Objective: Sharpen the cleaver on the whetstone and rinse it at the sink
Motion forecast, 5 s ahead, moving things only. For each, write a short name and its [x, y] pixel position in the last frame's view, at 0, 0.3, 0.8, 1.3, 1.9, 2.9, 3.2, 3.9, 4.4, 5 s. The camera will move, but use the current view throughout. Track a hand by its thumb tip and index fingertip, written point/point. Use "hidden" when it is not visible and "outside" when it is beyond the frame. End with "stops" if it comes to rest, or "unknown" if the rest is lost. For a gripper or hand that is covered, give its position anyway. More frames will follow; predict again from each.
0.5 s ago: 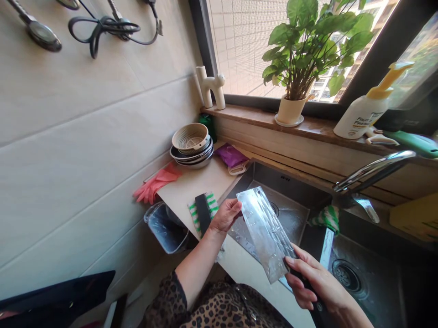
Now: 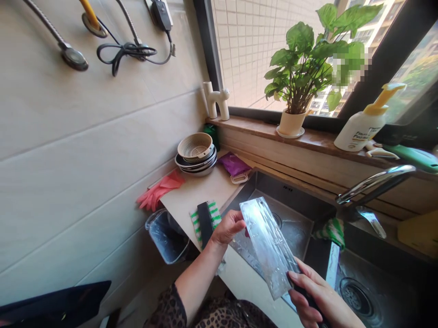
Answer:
steel cleaver with black handle: [272, 256] [273, 255] [274, 245] [275, 242] [276, 238] [276, 240] [264, 230] [253, 233] [256, 230] [256, 231]
left hand: [244, 223]/[250, 233] [252, 232]/[253, 238] [259, 239]/[259, 254] [258, 237]/[258, 256] [269, 245]/[262, 266] [262, 250]/[266, 251] [268, 237]/[274, 242] [253, 220]/[252, 224] [256, 218]/[254, 221] [258, 218]/[256, 220]
right hand: [287, 269]/[277, 261] [289, 267]/[277, 258] [286, 260]/[284, 260] [286, 256]/[287, 261] [284, 251]/[287, 259] [289, 252]/[284, 262] [277, 247]/[262, 270] [273, 247]/[261, 241] [274, 247]/[264, 240] [274, 242]/[263, 234]

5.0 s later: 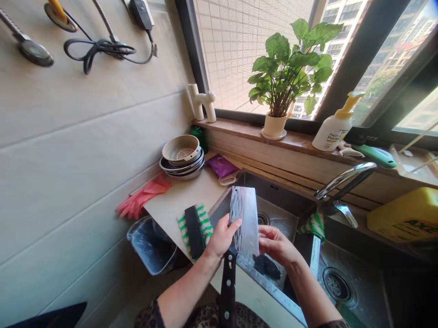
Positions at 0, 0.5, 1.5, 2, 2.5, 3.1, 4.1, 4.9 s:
steel cleaver with black handle: [243, 231] [246, 238] [249, 243] [236, 228] [214, 223] [203, 228] [204, 227] [204, 221]
left hand: [244, 218]/[243, 221] [245, 224]/[249, 229] [248, 229]/[254, 231] [229, 217]/[237, 224] [157, 231]/[170, 226] [218, 215]/[206, 203] [214, 213]/[204, 203] [215, 216]/[202, 205]
right hand: [260, 241]/[250, 234] [259, 234]/[250, 227] [265, 211]/[259, 216] [254, 225]/[247, 233] [213, 244]/[222, 247] [207, 242]/[213, 249] [207, 240]/[212, 248] [213, 244]/[219, 248]

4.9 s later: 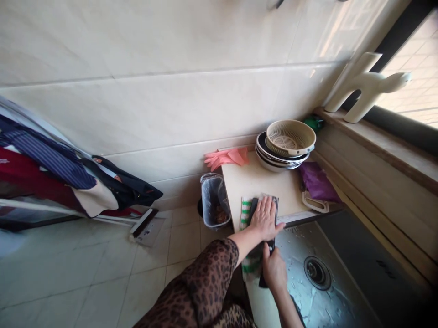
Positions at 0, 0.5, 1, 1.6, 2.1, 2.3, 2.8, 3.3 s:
steel cleaver with black handle: [267, 225] [265, 238] [265, 241] [264, 241] [264, 237] [265, 225] [262, 248] [264, 230]
left hand: [285, 234]/[274, 209] [286, 239]/[276, 213] [286, 244]/[276, 215] [286, 242]/[275, 214] [286, 240]/[275, 212] [285, 237]/[273, 211] [285, 243]/[275, 215] [285, 239]/[273, 212]

